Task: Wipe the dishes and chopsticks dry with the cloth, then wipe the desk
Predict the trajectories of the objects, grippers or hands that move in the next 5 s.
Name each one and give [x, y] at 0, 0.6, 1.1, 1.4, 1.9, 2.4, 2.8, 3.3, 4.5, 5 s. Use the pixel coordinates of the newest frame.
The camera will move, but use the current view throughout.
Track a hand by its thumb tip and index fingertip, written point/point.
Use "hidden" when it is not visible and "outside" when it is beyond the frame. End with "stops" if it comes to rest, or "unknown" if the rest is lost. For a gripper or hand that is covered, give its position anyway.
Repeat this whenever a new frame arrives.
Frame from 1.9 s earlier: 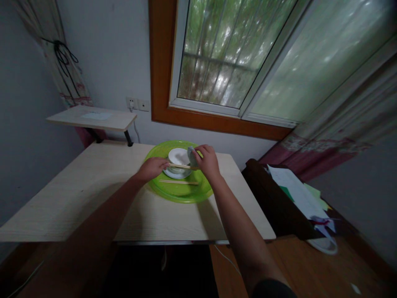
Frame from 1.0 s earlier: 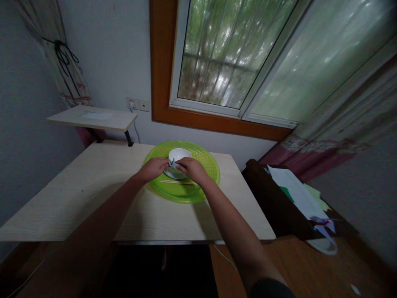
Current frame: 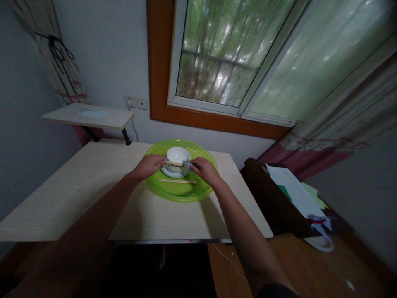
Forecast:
grey-blue cloth: [186, 166] [178, 164] [181, 166] [173, 166] [204, 167] [180, 166] [198, 172] [177, 158] [200, 161] [179, 171]
left hand: [166, 162]/[164, 167] [166, 163]/[164, 168] [167, 165]/[164, 170] [168, 165]/[167, 171] [154, 160]/[151, 166] [163, 163]/[163, 168] [158, 162]/[155, 167] [164, 165]/[164, 169] [150, 160]/[152, 163] [159, 165]/[164, 164]
right hand: [189, 167]/[188, 164] [183, 167]/[181, 164] [184, 168]/[182, 166] [178, 168]/[175, 164] [203, 163]/[201, 161] [182, 169]/[180, 166] [196, 167]/[194, 165] [180, 162]/[178, 159] [200, 158]/[203, 157] [176, 169]/[175, 167]

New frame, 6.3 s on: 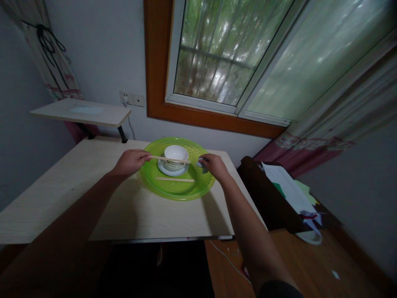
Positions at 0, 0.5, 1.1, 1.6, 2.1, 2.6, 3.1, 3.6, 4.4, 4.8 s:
grey-blue cloth: [203, 165] [193, 172] hidden hidden hidden hidden hidden hidden hidden hidden
pair of wooden chopsticks: [169, 159] [171, 166] [172, 178] stops
left hand: [150, 157]/[152, 157] [160, 163]/[160, 163] [160, 173]/[159, 175] [157, 181]/[156, 180] [160, 179]/[157, 178] [160, 180]/[157, 179] [162, 175]/[159, 174] [163, 176]/[160, 174] [163, 175]/[169, 163] [163, 174]/[167, 165]
right hand: [200, 160]/[198, 159] [187, 171]/[186, 167] [189, 184]/[186, 181] [193, 181]/[193, 179] [194, 178]/[193, 178] [194, 177]/[193, 177] [191, 177]/[185, 170] [192, 177]/[187, 171] [189, 178]/[183, 168] [187, 178]/[184, 169]

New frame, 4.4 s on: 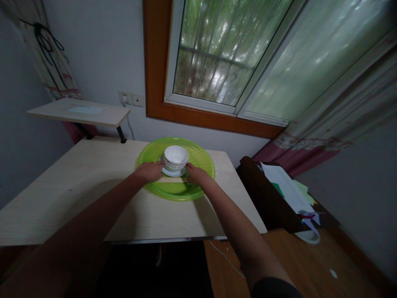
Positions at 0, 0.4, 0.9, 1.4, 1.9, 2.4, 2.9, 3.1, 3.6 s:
grey-blue cloth: hidden hidden [184, 176] [178, 170] [177, 176] [170, 167] [170, 162] [172, 163] [175, 164]
left hand: [162, 176]/[168, 163] [162, 174]/[166, 165] [165, 166]/[165, 167] [177, 168]/[179, 157] [179, 171]/[175, 172] [172, 152]/[169, 148] [169, 145]/[164, 141] [170, 146]/[166, 142] [170, 160]/[171, 154]
right hand: [188, 179]/[183, 168] [187, 178]/[184, 170] [184, 168]/[186, 169] [185, 152]/[186, 155] [184, 153]/[186, 153] [188, 155]/[190, 161] [175, 164]/[181, 152] [176, 161]/[182, 149] [187, 154]/[191, 147]

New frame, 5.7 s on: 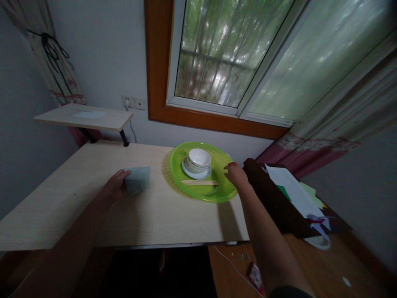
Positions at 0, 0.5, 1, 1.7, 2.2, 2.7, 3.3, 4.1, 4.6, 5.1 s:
grey-blue cloth: [138, 179] [136, 185] [151, 189] [144, 185] [170, 185] [144, 186] [164, 189] [161, 182] [152, 163] [142, 158]
left hand: [132, 172]/[127, 174] [131, 177]/[129, 178] [148, 178]/[144, 179] [122, 181]/[125, 176] [123, 181]/[125, 176] [121, 182]/[125, 176] [121, 182]/[126, 177] [149, 187]/[154, 180] [158, 170]/[160, 164] [152, 162]/[151, 158]
right hand: [227, 173]/[224, 169] [231, 172]/[229, 169] [231, 167]/[228, 165] [133, 200]/[137, 185] [164, 197]/[168, 183] [131, 203]/[135, 187] [150, 204]/[155, 189] [172, 194]/[165, 186] [178, 191]/[172, 187] [182, 188]/[175, 186]

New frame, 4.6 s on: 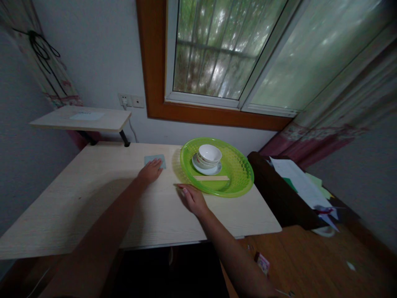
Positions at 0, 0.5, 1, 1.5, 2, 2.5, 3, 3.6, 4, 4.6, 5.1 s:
grey-blue cloth: [155, 162] [145, 158] [170, 170] [173, 166] [139, 171] [170, 190] [130, 179] [160, 194] [114, 182] [129, 156] [177, 174]
left hand: [161, 169]/[163, 163] [155, 162]/[153, 157] [175, 181]/[179, 172] [180, 174]/[185, 168] [145, 179]/[147, 172] [176, 206]/[182, 195] [137, 188]/[140, 179] [165, 210]/[170, 198] [124, 189]/[125, 180] [140, 159]/[137, 155] [180, 185]/[186, 181]

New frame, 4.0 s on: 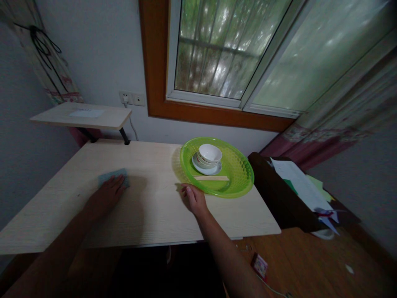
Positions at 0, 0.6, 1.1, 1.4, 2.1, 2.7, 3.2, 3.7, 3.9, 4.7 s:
grey-blue cloth: [113, 180] [129, 154] [177, 173] [174, 165] [177, 179] [170, 190] [183, 190] [151, 202] [163, 190] [163, 186]
left hand: [123, 187]/[124, 178] [140, 157]/[137, 153] [179, 185]/[186, 180] [178, 174]/[181, 174] [179, 193]/[186, 189] [130, 182]/[134, 175] [121, 183]/[122, 174] stops
right hand: [188, 188]/[180, 186] [187, 187]/[180, 186] [189, 190]/[182, 187] [189, 190]/[181, 188] [191, 192]/[184, 190] [168, 205]/[166, 193] [179, 205]/[181, 191] [146, 221]/[146, 205] [158, 206]/[158, 193] [159, 199]/[158, 189]

